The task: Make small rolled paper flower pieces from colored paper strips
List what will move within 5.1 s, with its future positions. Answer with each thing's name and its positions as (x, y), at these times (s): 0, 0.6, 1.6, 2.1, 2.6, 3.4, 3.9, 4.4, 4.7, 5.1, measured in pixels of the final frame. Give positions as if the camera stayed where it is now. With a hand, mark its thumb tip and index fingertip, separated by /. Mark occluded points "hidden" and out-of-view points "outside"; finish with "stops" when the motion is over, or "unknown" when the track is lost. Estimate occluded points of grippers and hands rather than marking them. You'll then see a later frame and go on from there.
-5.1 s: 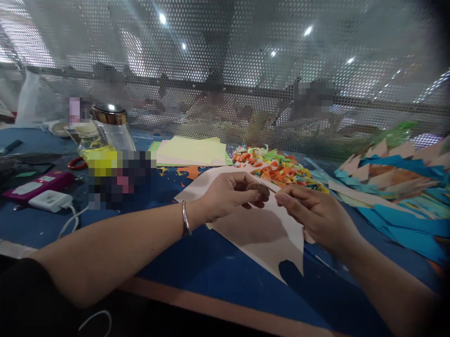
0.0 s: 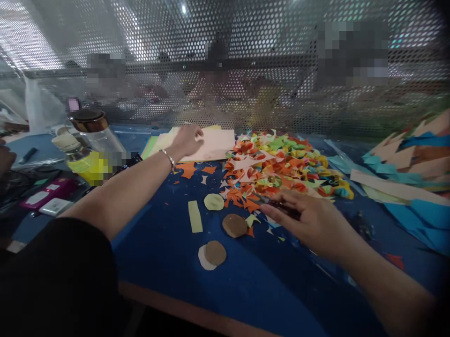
small scissors: (278, 204) (260, 224) (263, 233) stops
yellow-green paper circle: (214, 202) (216, 201) (249, 204) (249, 207) (250, 207) (250, 207) (254, 209) (253, 217) (250, 211) (251, 205)
right hand: (262, 205)/(273, 212) (252, 225)/(262, 226) (262, 220)/(255, 214) (262, 213)/(260, 217) (262, 210)/(263, 215) (260, 211)/(262, 219) (263, 218)/(266, 225) (260, 223)/(263, 228) (266, 220)/(270, 227) (264, 212)/(263, 220)

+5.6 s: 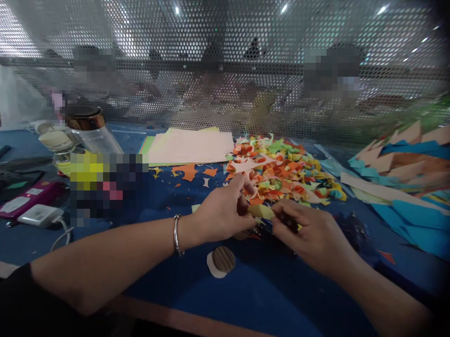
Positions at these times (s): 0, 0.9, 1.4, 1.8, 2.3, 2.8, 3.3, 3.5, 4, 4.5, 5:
yellow-green paper circle: (262, 212) (257, 225) (258, 207) (265, 210) (264, 209) (263, 208) (261, 211) stops
left hand: (253, 221)/(252, 197) (267, 227)/(261, 224) (269, 203)/(252, 201) (270, 206)/(260, 209) (277, 223)/(264, 211) (278, 220)/(262, 215) (267, 219)/(259, 215) (266, 224)/(262, 209) (283, 229)/(259, 225) (273, 223)/(263, 228) (280, 231)/(262, 225)
right hand: (274, 218)/(278, 228) (271, 222)/(273, 231) (268, 217)/(261, 216) (272, 213)/(269, 217) (269, 209)/(270, 214) (266, 210)/(268, 213) (266, 212)/(268, 217) (264, 213)/(269, 218) (264, 213)/(270, 218) (268, 214)/(271, 220) (268, 213)/(272, 223)

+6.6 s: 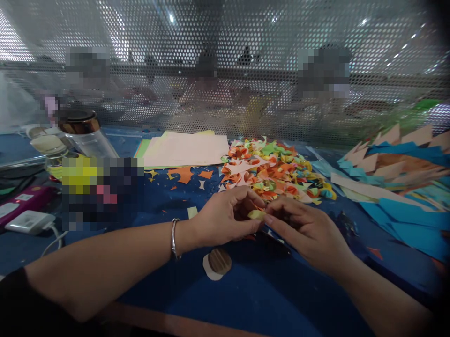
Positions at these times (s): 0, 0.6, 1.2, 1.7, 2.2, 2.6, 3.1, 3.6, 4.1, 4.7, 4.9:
small brown cardboard disc: (219, 260) (219, 260) (219, 260) (219, 260) (219, 260) (219, 260) (219, 260) (219, 260) (219, 260) (224, 264) (216, 251)
yellow-green paper circle: (257, 214) (259, 221) (260, 219) (256, 219) (257, 226) (259, 223) (258, 219) (254, 215) (247, 222) (239, 230) (237, 232)
left hand: (270, 228)/(261, 210) (271, 236)/(260, 210) (277, 238)/(260, 211) (270, 240)/(259, 211) (272, 244)/(259, 216) (270, 229)/(261, 212) (258, 215)/(251, 205) (256, 217)/(253, 201) (225, 268)/(238, 253) (221, 267)/(224, 257) (211, 248)/(214, 246)
right hand: (262, 215)/(266, 225) (261, 216)/(272, 232) (260, 213)/(272, 229) (260, 215)/(269, 230) (256, 218)/(270, 235) (262, 213)/(273, 225) (258, 208)/(267, 220) (260, 208)/(266, 218) (243, 233)/(247, 237) stops

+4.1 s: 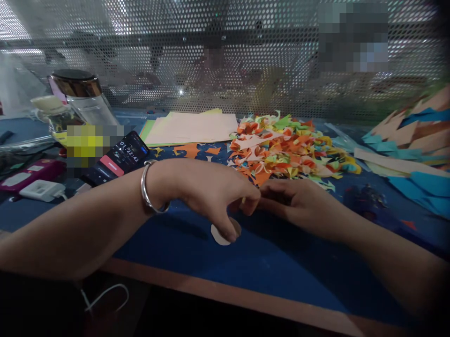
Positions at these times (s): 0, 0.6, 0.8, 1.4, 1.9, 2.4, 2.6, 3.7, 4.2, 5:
small brown cardboard disc: (235, 227) (232, 230) (224, 218) (218, 213) (214, 210) stops
yellow-green paper circle: (258, 187) (249, 197) stops
pink paper circle: (220, 236) (220, 236) (220, 236) (221, 235) (256, 197) (262, 172) (263, 173) (266, 176) (265, 176) (270, 179)
left hand: (233, 233)/(247, 220) (228, 234)/(231, 226) (218, 216)/(221, 215) (218, 225)/(222, 230) (259, 201)/(251, 193) (272, 171)/(258, 169) (275, 175)/(267, 176) (273, 183)/(266, 182) (261, 185)/(256, 188) (264, 187)/(254, 186)
right hand: (252, 203)/(256, 209) (253, 201)/(255, 209) (250, 200)/(254, 208) (252, 198)/(253, 206) (252, 198)/(261, 203) (273, 180)/(269, 173) (274, 179)/(267, 181) (268, 177)/(272, 179) (267, 180)/(270, 188) (272, 187)/(279, 193)

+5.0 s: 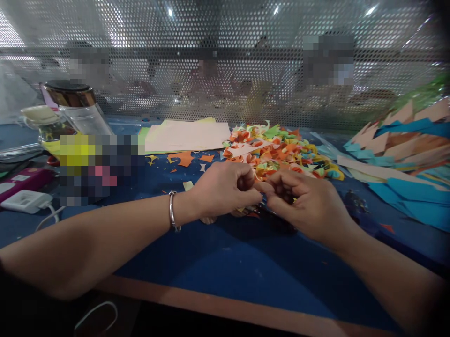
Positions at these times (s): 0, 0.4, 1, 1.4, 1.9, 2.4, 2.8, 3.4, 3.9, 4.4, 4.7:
pink paper circle: (262, 187) (264, 191) (256, 176) (259, 179) (265, 181) (264, 184) (264, 182) (262, 184) (263, 186) (263, 184) (262, 181)
left hand: (256, 194)/(247, 194) (258, 197)/(266, 189) (264, 179)/(249, 176) (269, 186)/(262, 180) (272, 180)/(269, 180) (272, 189)/(278, 180) (270, 187)/(275, 176) (264, 193)/(265, 193) (273, 194)/(258, 202) (278, 197)/(260, 198) (279, 194)/(258, 195)
right hand: (264, 194)/(270, 200) (264, 199)/(280, 206) (263, 191)/(260, 184) (265, 190)/(262, 188) (268, 187)/(269, 190) (267, 185)/(269, 188) (264, 184)/(267, 182) (262, 184)/(265, 186) (262, 185)/(267, 189) (264, 183)/(265, 190) (270, 179)/(269, 192)

